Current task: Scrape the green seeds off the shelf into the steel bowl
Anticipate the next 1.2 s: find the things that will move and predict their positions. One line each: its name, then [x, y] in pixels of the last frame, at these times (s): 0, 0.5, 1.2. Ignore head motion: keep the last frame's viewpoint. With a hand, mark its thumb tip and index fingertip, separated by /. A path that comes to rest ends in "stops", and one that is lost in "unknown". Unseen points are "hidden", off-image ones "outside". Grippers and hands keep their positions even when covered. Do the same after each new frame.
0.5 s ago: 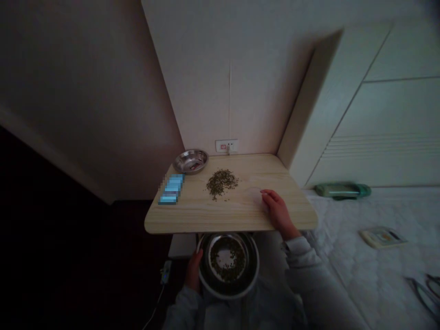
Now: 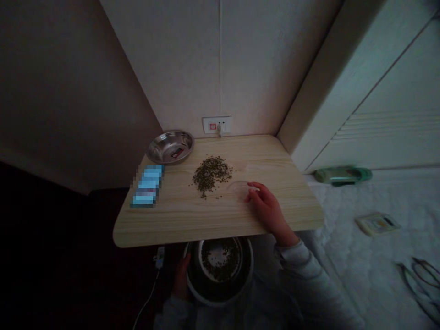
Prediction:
clear plastic scraper: [239, 191] [227, 192] [226, 193]
right hand: [251, 191]/[247, 185] [238, 194]/[233, 188] [237, 195]/[233, 189]

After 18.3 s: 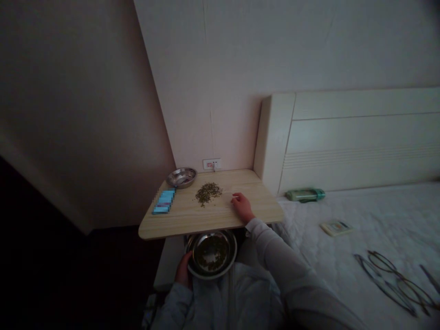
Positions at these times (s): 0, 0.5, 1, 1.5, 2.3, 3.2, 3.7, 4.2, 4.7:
clear plastic scraper: [227, 199] [218, 202] [215, 206] [215, 210] [215, 213] [215, 212] [214, 216] [213, 222] [214, 212]
right hand: [234, 199]/[231, 196] [226, 203]/[224, 199] [225, 207]/[221, 203] [223, 210]/[219, 206] [224, 212]/[220, 209] [224, 212]/[221, 209] [223, 215]/[219, 213] [222, 219]/[217, 216] [223, 212]/[219, 209]

